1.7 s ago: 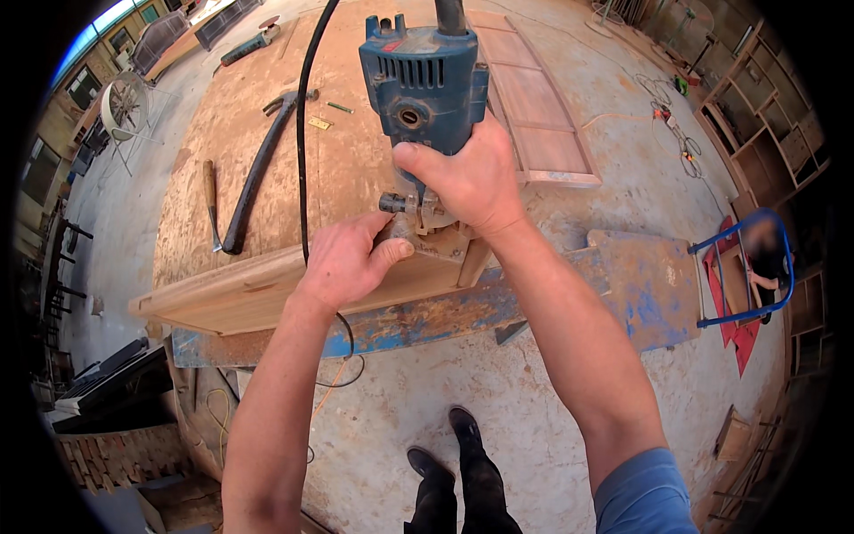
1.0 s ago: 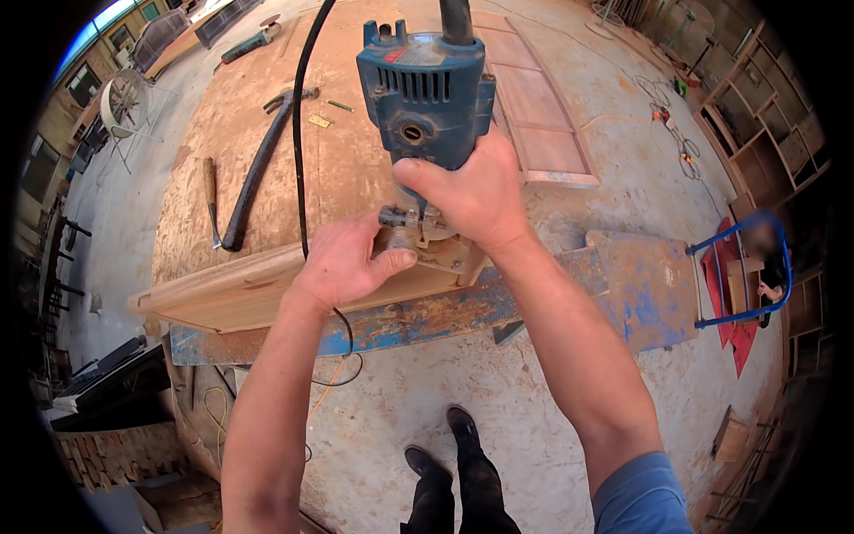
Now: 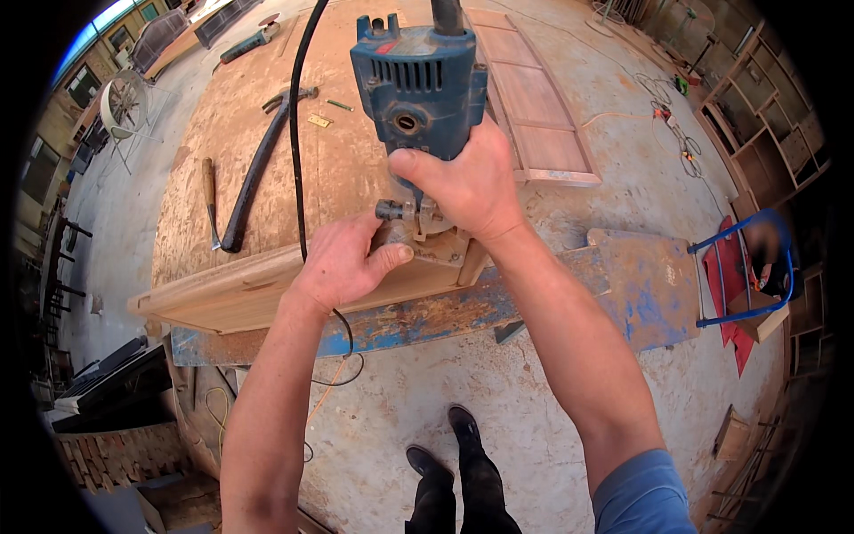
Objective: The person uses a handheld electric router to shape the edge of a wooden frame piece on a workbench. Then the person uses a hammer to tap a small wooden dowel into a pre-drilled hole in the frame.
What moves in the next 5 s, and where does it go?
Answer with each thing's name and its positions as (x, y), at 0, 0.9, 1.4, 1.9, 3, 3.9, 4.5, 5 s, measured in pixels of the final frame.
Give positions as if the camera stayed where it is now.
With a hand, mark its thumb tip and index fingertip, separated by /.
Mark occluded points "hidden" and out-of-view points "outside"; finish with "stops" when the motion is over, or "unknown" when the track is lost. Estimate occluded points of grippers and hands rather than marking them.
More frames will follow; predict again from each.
left hand: (412, 252)/(370, 245) (415, 258)/(377, 240) (416, 262)/(385, 231) (417, 260)/(379, 239) stops

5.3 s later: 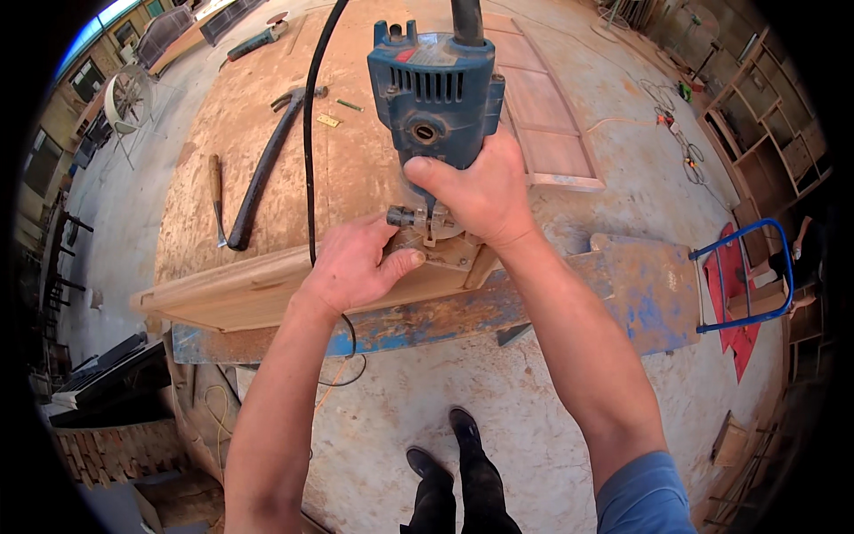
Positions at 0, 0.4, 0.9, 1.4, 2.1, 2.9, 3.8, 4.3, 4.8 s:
blue electric trim router: (435, 136) (428, 133) (436, 134) (456, 129) (471, 126) (480, 129) (525, 278) (509, 402) (467, 487)
left hand: (426, 258)/(382, 249) (421, 256)/(387, 246) (424, 256)/(393, 242) (436, 253)/(402, 231) (442, 252)/(405, 223) (448, 253)/(400, 229) (415, 252)/(408, 210) (453, 411)/(450, 364) (410, 512)/(395, 497)
right hand: (401, 169)/(427, 124) (398, 165)/(426, 120) (403, 164)/(433, 118) (425, 158)/(453, 113) (440, 154)/(465, 117) (450, 160)/(474, 119) (507, 319)/(524, 248) (499, 432)/(505, 368) (475, 517)/(464, 455)

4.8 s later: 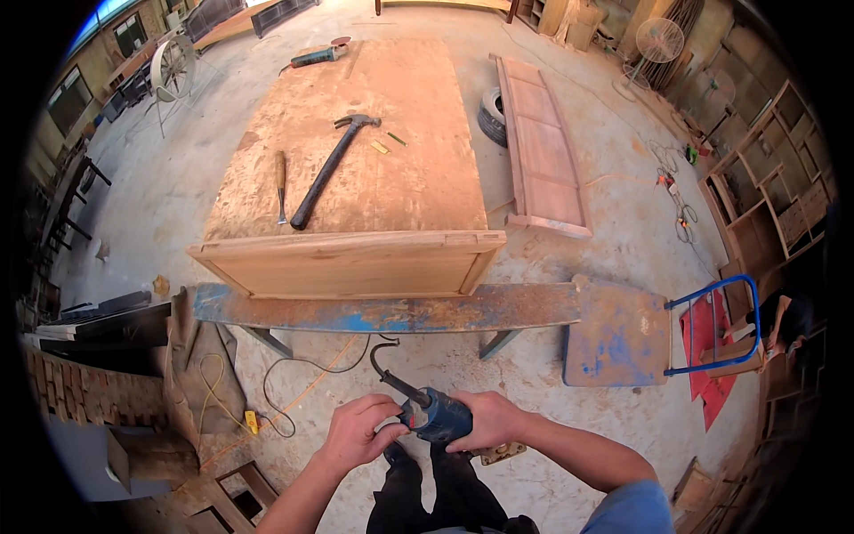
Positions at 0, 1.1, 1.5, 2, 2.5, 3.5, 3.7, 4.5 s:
blue electric trim router: (448, 419) (258, 492) (115, 391) (161, 215) (250, 168) stops
claw hammer with dark handle: (330, 166) (330, 166) (330, 166) (330, 166) (330, 166) (343, 147) (351, 154) (503, 342)
wood-handled chisel: (282, 187) (282, 187) (282, 187) (282, 187) (282, 187) (286, 191) (289, 194) (314, 132)
left hand: (406, 430)/(397, 413) (260, 509)/(275, 488) (122, 413)/(131, 409) (158, 236)/(160, 238) (248, 185)/(244, 182) (296, 192)/(281, 201) (297, 194)/(286, 204) (329, 174)/(332, 164)
right hand: (451, 451)/(448, 402) (269, 498)/(240, 493) (402, 382)/(398, 348) (429, 373)/(442, 349) (410, 390)/(432, 372) (325, 205)/(327, 202) (339, 191)/(344, 190) (480, 350)/(497, 360)

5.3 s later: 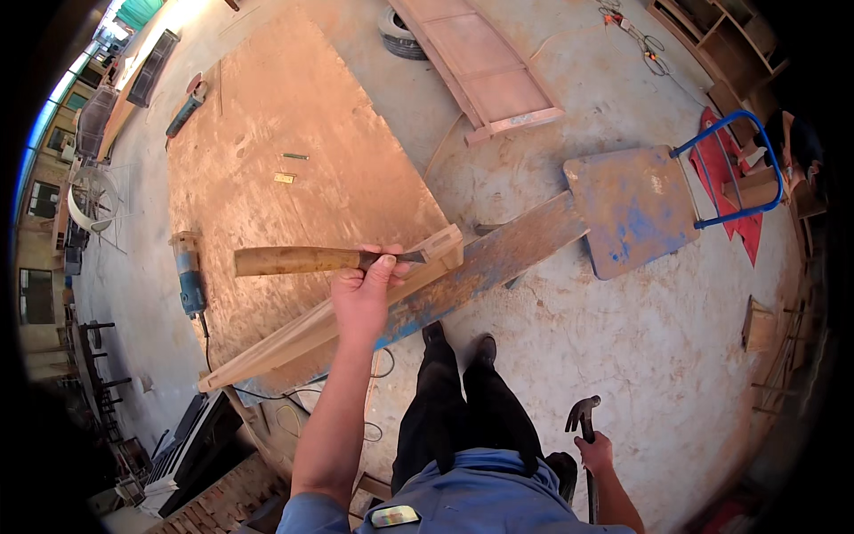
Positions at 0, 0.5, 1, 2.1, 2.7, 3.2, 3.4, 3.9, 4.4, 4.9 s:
claw hammer with dark handle: (590, 441) (584, 425) (585, 423) (586, 414) (580, 323) (457, 261) (464, 255) (461, 201) (490, 258) (592, 317)
wood-handled chisel: (327, 260) (337, 266) (343, 277) (343, 277) (351, 260) (364, 247) (369, 242) (381, 230) (343, 245) (304, 261)
left hand: (387, 256)/(381, 249) (397, 257)/(389, 254) (402, 265)/(390, 261) (402, 266)/(389, 261) (414, 256)/(407, 258) (408, 258)/(410, 245) (413, 254)/(418, 241) (425, 256)/(419, 247) (426, 254)/(424, 243) (370, 255)/(370, 254)
right hand: (577, 440)/(585, 447) (570, 424)/(580, 431) (572, 425)/(581, 431) (572, 417)/(582, 424) (568, 361)/(576, 313) (495, 315)/(465, 221) (491, 308)/(454, 212) (505, 295)/(482, 187) (513, 301)/(511, 229) (585, 339)/(594, 296)

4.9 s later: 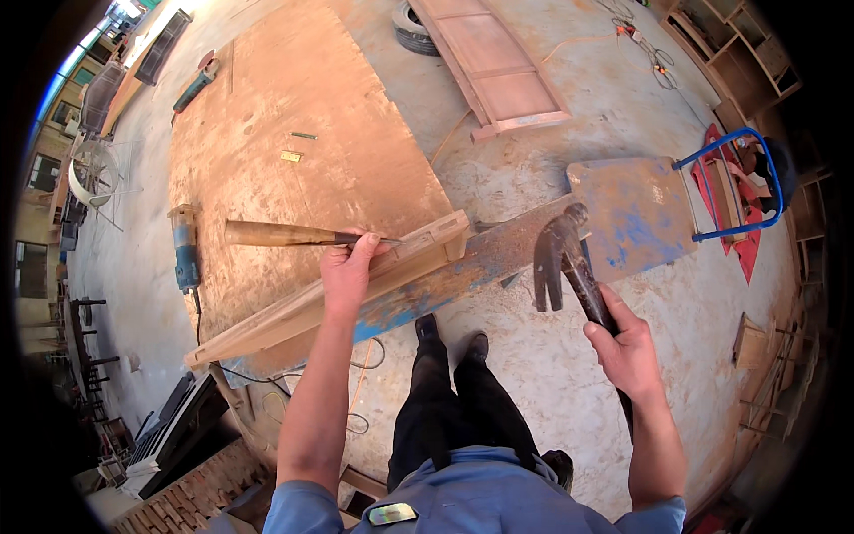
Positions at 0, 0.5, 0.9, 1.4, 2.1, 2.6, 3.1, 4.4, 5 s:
claw hammer with dark handle: (594, 307) (570, 361) (564, 366) (558, 370) (556, 370) (528, 250) (435, 136) (556, 309) (555, 344)
wood-handled chisel: (307, 235) (295, 239) (298, 242) (304, 261) (304, 252) (330, 212) (354, 207) (303, 250) (310, 230)
left hand: (373, 236)/(373, 236) (361, 238)/(358, 238) (367, 252)/(362, 246) (368, 256)/(366, 258) (370, 253)/(368, 254) (389, 247)/(380, 242) (398, 245)/(383, 248) (364, 244)/(365, 240) (372, 242)/(367, 229)
right hand: (585, 330)/(595, 289) (563, 373)/(569, 346) (556, 378)/(562, 354) (552, 382)/(557, 360) (550, 382)/(555, 361) (537, 311)/(545, 230) (482, 250)/(472, 157) (548, 332)/(554, 293) (545, 358)/(549, 329)

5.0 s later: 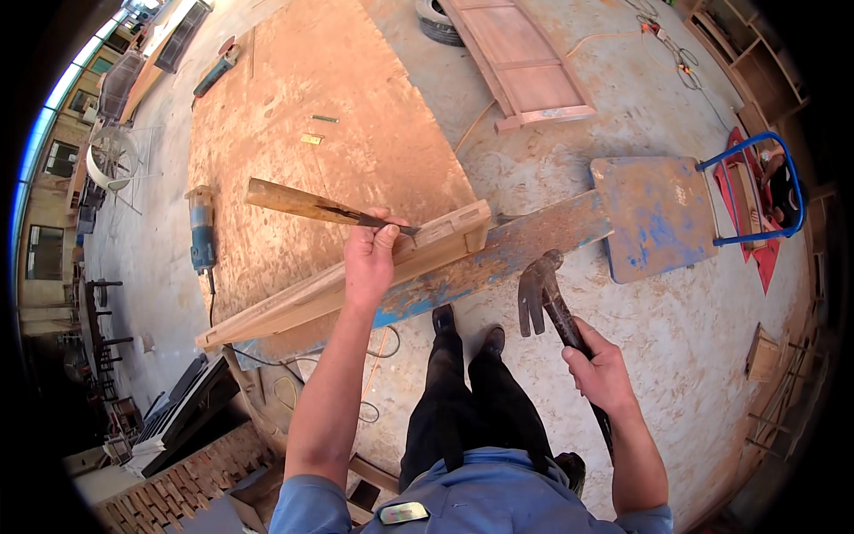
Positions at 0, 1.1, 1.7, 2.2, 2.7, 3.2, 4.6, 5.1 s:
claw hammer with dark handle: (574, 340) (572, 320) (522, 200) (461, 201) (473, 201) (594, 250) (478, 204) (594, 203)
wood-handled chisel: (328, 211) (372, 171) (398, 196) (398, 217) (378, 217) (356, 187) (405, 215) (365, 186)
left hand: (392, 225)/(387, 212) (413, 224)/(411, 219) (413, 224)/(407, 223) (417, 228)/(413, 223) (413, 231)/(412, 226) (409, 221)/(410, 217) (424, 225)/(421, 222) (420, 220)/(421, 217)
right hand: (563, 354)/(569, 324) (566, 337)/(569, 304) (533, 267)/(542, 168) (516, 258)/(484, 160) (517, 265)/(500, 159) (593, 301)/(608, 242) (510, 254)/(492, 168) (595, 268)/(610, 188)

